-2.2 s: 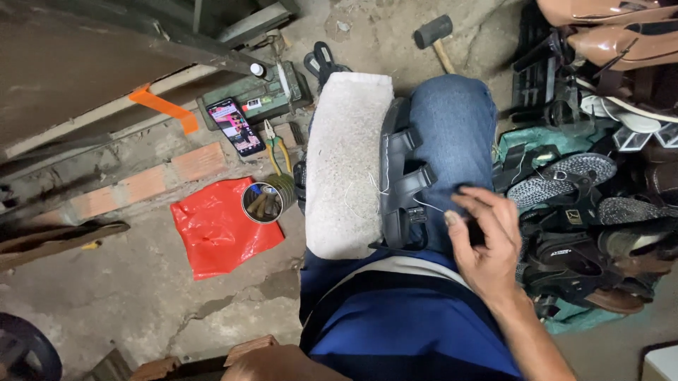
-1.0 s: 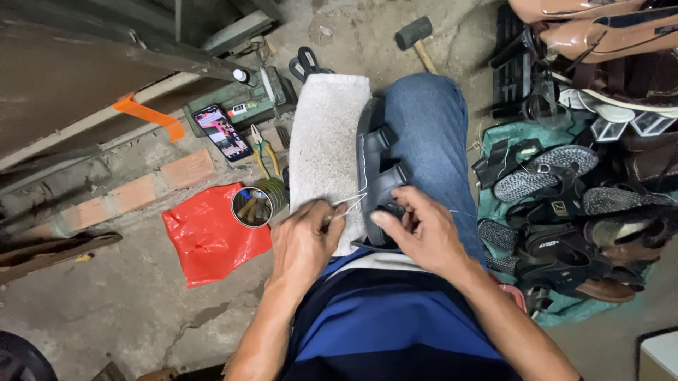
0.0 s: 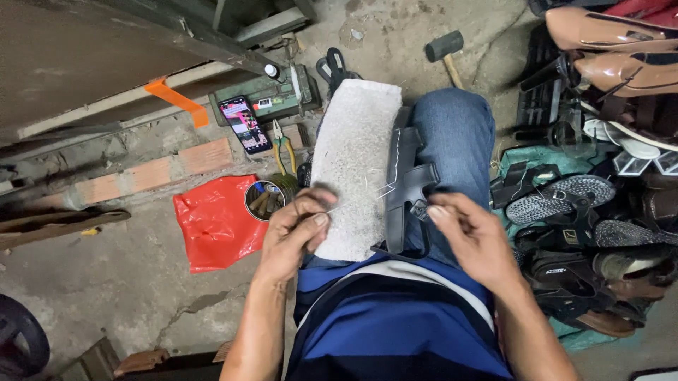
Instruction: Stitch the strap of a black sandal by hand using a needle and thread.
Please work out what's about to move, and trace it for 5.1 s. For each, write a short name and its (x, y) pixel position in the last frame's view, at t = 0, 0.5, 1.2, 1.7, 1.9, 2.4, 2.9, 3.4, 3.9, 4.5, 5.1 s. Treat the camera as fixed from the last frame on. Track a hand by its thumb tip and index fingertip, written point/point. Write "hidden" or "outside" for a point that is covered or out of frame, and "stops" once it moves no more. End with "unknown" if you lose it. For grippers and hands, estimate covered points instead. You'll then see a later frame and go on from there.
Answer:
white thread: (371, 194) (437, 200) (381, 194) (382, 194) (384, 194) (384, 200) (387, 201) (386, 202) (368, 203) (474, 229) (474, 229)
stitching awl needle: (324, 214) (317, 202) (351, 216) (352, 215) (353, 218) (353, 221) (356, 223) (359, 226) (356, 196) (381, 212) (377, 208)
left hand: (324, 214)/(328, 221) (330, 196)/(330, 192) (369, 214)/(378, 205) (367, 212)/(377, 202) (368, 214)/(378, 202) (370, 213)/(379, 204) (372, 213)/(381, 206) (375, 216)/(386, 207) (352, 225)/(358, 196) (360, 235)/(380, 218) (350, 243)/(373, 211)
right hand: (432, 210)/(430, 206) (529, 211)/(544, 231) (453, 226)/(454, 243) (462, 243)/(468, 258) (497, 238)/(478, 230) (388, 261)/(417, 221) (384, 256)/(412, 234) (385, 257)/(406, 238) (402, 218)/(408, 212) (404, 215)/(406, 208) (400, 220)/(407, 214)

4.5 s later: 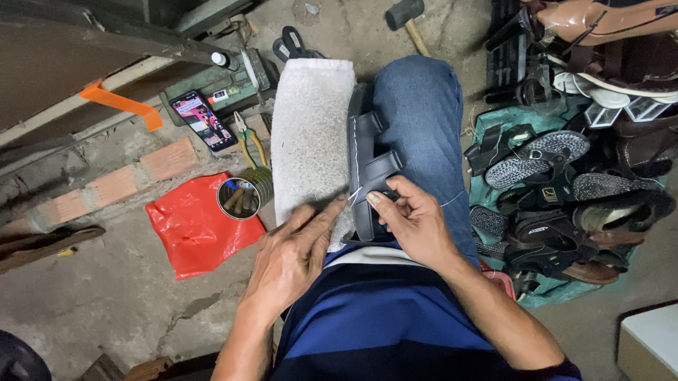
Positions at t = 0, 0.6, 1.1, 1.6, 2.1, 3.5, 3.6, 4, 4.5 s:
black strap sandal: (369, 164) (367, 163) (366, 163) (372, 160) (373, 160) (350, 166) stops
white thread: (354, 194) (354, 194) (354, 194) (354, 194) (354, 194) (354, 194) (354, 194) (409, 173) (357, 206)
left hand: (327, 227)/(346, 207) (320, 236)/(339, 199) (323, 239)/(341, 200) (330, 231)/(351, 209) (342, 218)/(363, 194) (320, 199)/(318, 205) (318, 198)/(317, 205) (318, 197)/(315, 206) (317, 196)/(314, 196)
right hand: (375, 198)/(377, 190) (371, 203)/(379, 196) (364, 210)/(373, 205) (368, 206)/(370, 205) (373, 203)/(379, 208) (377, 201)/(376, 187) (379, 205)/(375, 198) (369, 194)/(363, 183) (392, 249)/(383, 249)

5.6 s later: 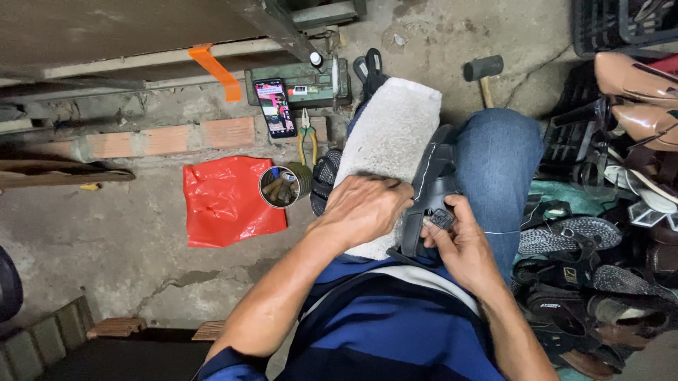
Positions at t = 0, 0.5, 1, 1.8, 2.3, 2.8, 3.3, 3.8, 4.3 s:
black strap sandal: (431, 190) (431, 194) (431, 197) (443, 203) (444, 199) (449, 201) (441, 198) stops
white thread: (498, 232) (503, 236) (388, 202) (474, 247) (421, 211) (431, 217) (429, 224) (411, 224) (412, 225)
stitching awl needle: hidden hidden (372, 201) (375, 211) (403, 214) (424, 216) (415, 225) (406, 235) (402, 229)
left hand: (406, 198)/(400, 202) (406, 209)/(396, 204) (398, 215)/(348, 206) (385, 220)/(379, 217) (410, 216)/(413, 214) (414, 216)/(422, 209) (428, 253)/(408, 268) (407, 239)/(397, 236) (397, 241)/(400, 214)
right hand: (429, 223)/(439, 203) (443, 230)/(437, 211) (441, 225)/(434, 210) (504, 289)/(513, 263) (417, 249)/(463, 192) (428, 251)/(471, 199) (417, 252)/(449, 200) (450, 261)/(482, 216) (457, 251)/(448, 254)

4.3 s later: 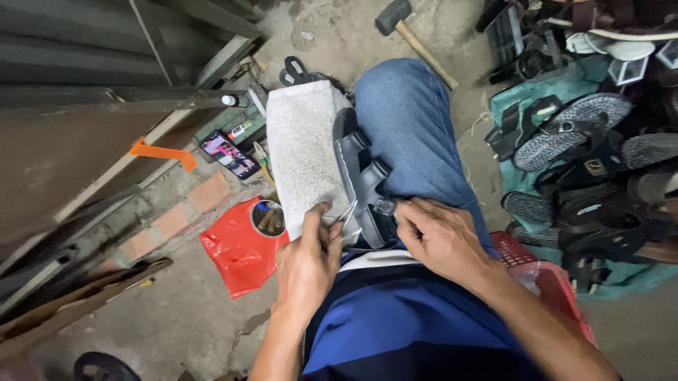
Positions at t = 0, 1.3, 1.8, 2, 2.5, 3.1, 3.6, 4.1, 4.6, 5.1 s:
black strap sandal: (361, 178) (358, 180) (359, 178) (359, 178) (358, 179) (364, 179) (364, 179) (358, 173) (347, 133) (344, 132)
white thread: (347, 212) (344, 208) (353, 209) (349, 212) (355, 211) (420, 193) (372, 209) (335, 200) (326, 163) (322, 161)
stitching awl needle: (338, 220) (343, 220) (350, 218) (354, 233) (348, 217) (293, 225) (336, 226) (325, 222) (312, 185) (308, 191)
left hand: (338, 233)/(329, 207) (340, 225)/(335, 222) (343, 216)/(343, 213) (341, 233)/(337, 226) (343, 217)/(341, 213) (302, 234)/(301, 224) (340, 227)/(346, 213) (330, 218)/(339, 195) (319, 180)/(327, 161) (319, 183)/(324, 165)
right hand: (399, 216)/(396, 222) (389, 213)/(396, 215) (384, 211)/(398, 220) (397, 213)/(393, 204) (394, 215)/(401, 219) (495, 200)/(503, 217) (409, 237)/(402, 217) (369, 251)/(368, 205) (350, 212)/(359, 180) (337, 208)/(358, 198)

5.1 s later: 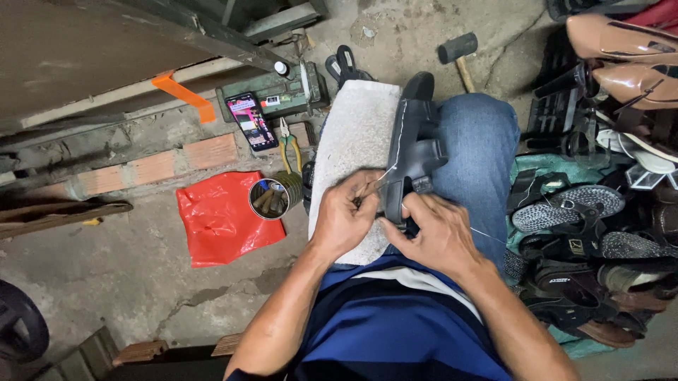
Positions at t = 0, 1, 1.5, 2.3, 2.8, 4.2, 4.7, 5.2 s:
white thread: (387, 173) (383, 180) (376, 194) (421, 196) (383, 179) (383, 190) (391, 189) (389, 188)
stitching awl needle: (362, 197) (361, 213) (367, 212) (364, 211) (361, 208) (362, 217) (385, 191) (389, 191)
left hand: (377, 193)/(388, 177) (374, 195)/(379, 193) (392, 204)/(376, 188) (389, 202)/(373, 187) (373, 196)/(378, 190) (365, 213)/(380, 196) (367, 219)/(382, 195) (367, 214)/(388, 198)
right hand: (382, 222)/(409, 220) (378, 218)/(413, 235) (396, 222)/(413, 224) (428, 209)/(429, 214) (383, 224)/(414, 190) (402, 193)/(407, 205) (410, 193)/(407, 210) (410, 189)/(404, 204)

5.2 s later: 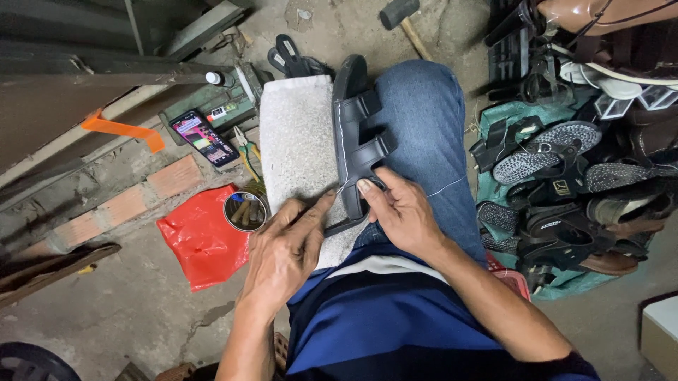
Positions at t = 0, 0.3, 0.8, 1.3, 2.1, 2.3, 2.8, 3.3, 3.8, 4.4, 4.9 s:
black strap sandal: (359, 141) (359, 140) (361, 143) (367, 139) (349, 151) (352, 159) (339, 171) (350, 182) (364, 167) (366, 152) (371, 161)
white thread: (342, 185) (342, 185) (342, 185) (342, 185) (401, 155) (443, 176) (365, 231) (449, 218) (463, 201) (329, 183) (328, 193)
stitching awl needle: (336, 192) (333, 191) hidden hidden hidden hidden hidden hidden hidden (316, 189) (282, 212)
left hand: (319, 220)/(336, 200) (313, 223)/(332, 200) (326, 216)/(344, 198) (342, 211)/(357, 195) (310, 204)/(316, 199) (314, 205)/(315, 206) (313, 206)/(305, 213) (325, 210)/(322, 210) (341, 182)/(334, 187) (346, 193)/(309, 181) (308, 222)/(275, 198)
right hand: (362, 181)/(361, 197) (363, 182)/(362, 198) (368, 189)/(369, 206) (373, 184)/(374, 201) (437, 176)/(440, 178) (373, 192)/(366, 184) (409, 241)/(395, 245) (366, 208)/(354, 200) (388, 194)/(376, 178) (378, 195)/(364, 192) (395, 200)/(390, 207)

